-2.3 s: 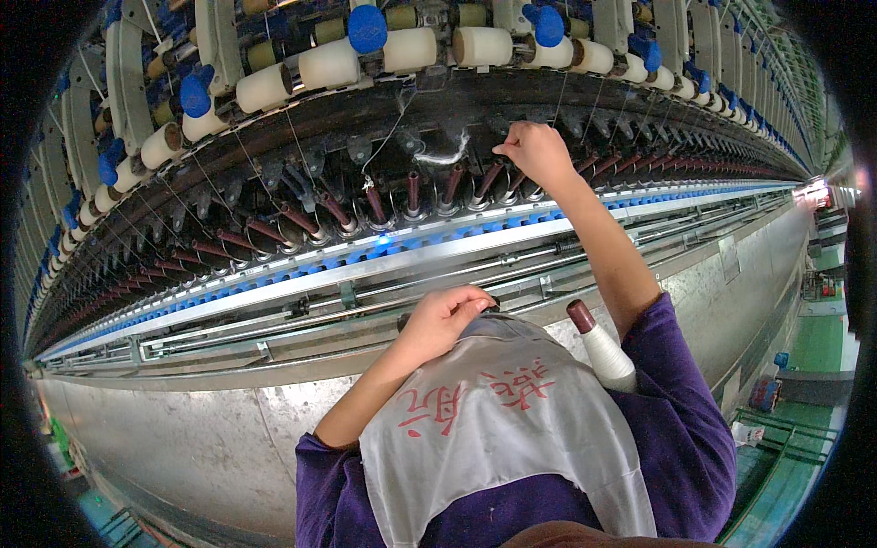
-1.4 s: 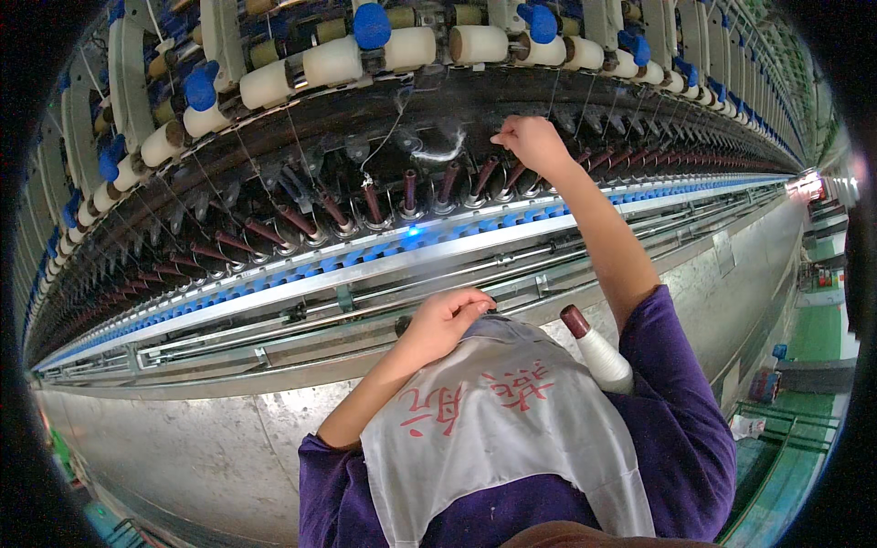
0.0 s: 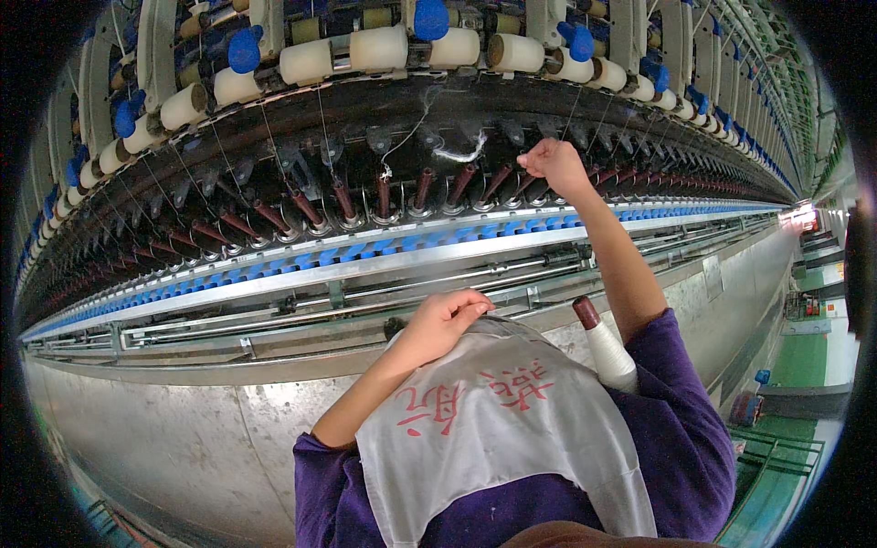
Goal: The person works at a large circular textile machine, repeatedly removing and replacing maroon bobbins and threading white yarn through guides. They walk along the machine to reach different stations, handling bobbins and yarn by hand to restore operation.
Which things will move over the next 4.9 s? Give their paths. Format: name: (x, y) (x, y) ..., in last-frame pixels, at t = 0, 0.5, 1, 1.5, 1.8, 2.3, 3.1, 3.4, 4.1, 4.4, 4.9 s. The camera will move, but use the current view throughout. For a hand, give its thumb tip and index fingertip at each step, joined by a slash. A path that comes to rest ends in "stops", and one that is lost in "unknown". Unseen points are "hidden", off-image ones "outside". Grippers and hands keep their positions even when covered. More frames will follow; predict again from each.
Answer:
white yarn bobbin with maroon tube: (607, 347) (607, 347) (607, 347) (607, 347) (607, 347) (607, 347) (607, 347) (610, 341) (572, 339) (565, 339) (580, 342)
white fiber tuft: (463, 153) (463, 153) (442, 174) (431, 161) (432, 162) (433, 165) (444, 195) hidden hidden hidden hidden
left hand: (483, 308)/(489, 308) (495, 304)/(500, 307) (479, 306)/(483, 306) (468, 304)/(473, 305) (456, 305)/(463, 307) (456, 307)/(463, 306) (482, 308)/(489, 308) (589, 331)/(594, 323) (560, 330)/(560, 324) (563, 327)/(562, 322) (577, 332)/(574, 329)
right hand: (521, 161)/(529, 165) (480, 184)/(485, 170) (452, 187)/(457, 187) (422, 169)/(432, 148) (439, 151)/(439, 142) (429, 154)/(438, 152) (452, 196)/(458, 198) (485, 274)/(468, 256) (379, 181)/(383, 186) (463, 291)/(467, 290) (414, 216)/(415, 203)

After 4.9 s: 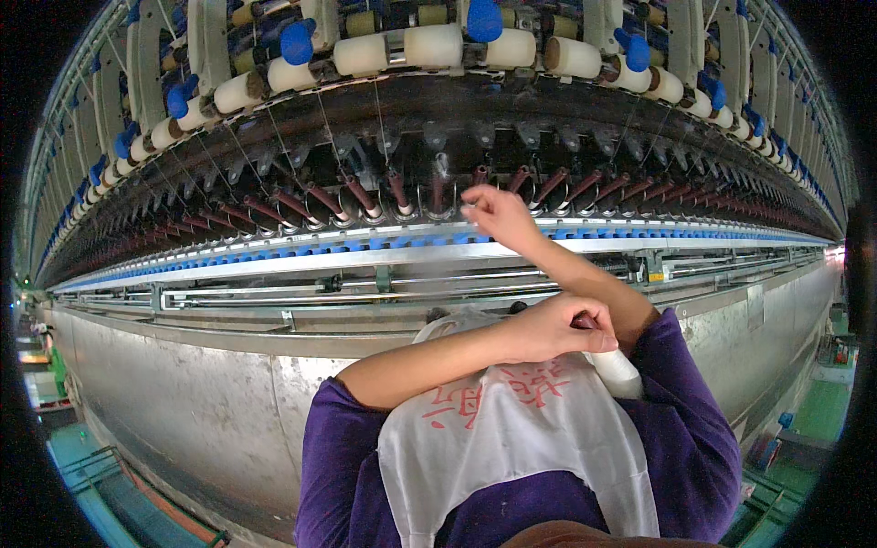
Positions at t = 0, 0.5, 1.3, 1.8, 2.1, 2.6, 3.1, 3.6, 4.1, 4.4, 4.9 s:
white yarn bobbin with maroon tube: (610, 362) (596, 350) (616, 360) (486, 285) (455, 315) (448, 317) (467, 300) (430, 328) (445, 306) (447, 305) (454, 306)
left hand: (610, 349)/(608, 346) (589, 343)/(589, 340) (617, 339)/(612, 342) (479, 277)/(469, 275) (435, 311)/(430, 316) (427, 316)/(425, 320) (452, 294)/(447, 295) (408, 329)/(405, 333) (420, 305)/(417, 307) (425, 299)/(420, 302) (432, 301)/(429, 305)
right hand: (467, 212)/(468, 199) (441, 170)/(446, 175) (567, 309)/(565, 297) (672, 68)/(666, 45) outside outside outside outside outside outside (582, 5)/(566, 3)

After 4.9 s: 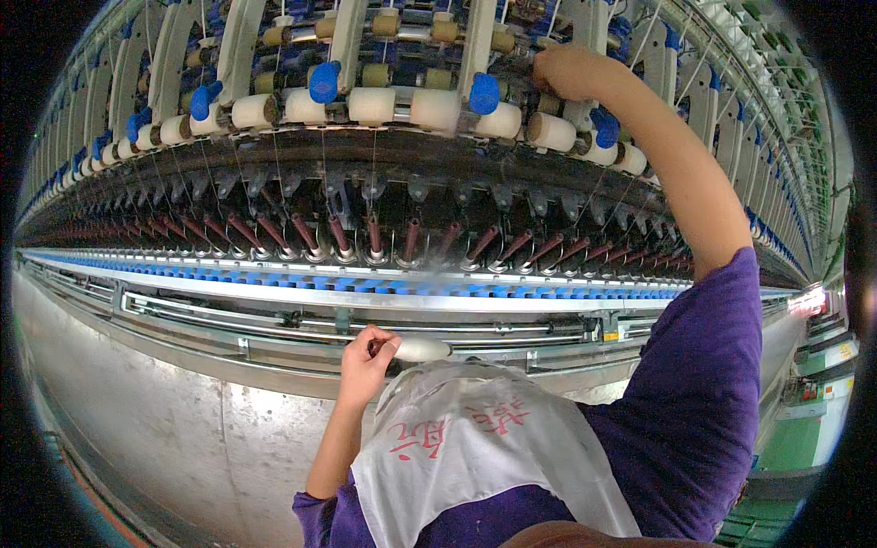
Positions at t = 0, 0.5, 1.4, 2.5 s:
white yarn bobbin with maroon tube: (414, 349) (596, 394) (620, 405) (620, 405)
left hand: (395, 340)/(391, 343) (604, 372)/(599, 373) (433, 266)/(439, 264) (445, 332)/(444, 327)
right hand: (564, 80)/(550, 77) (548, 86)/(550, 77) (515, 349)/(498, 335) (547, 348)/(547, 355)

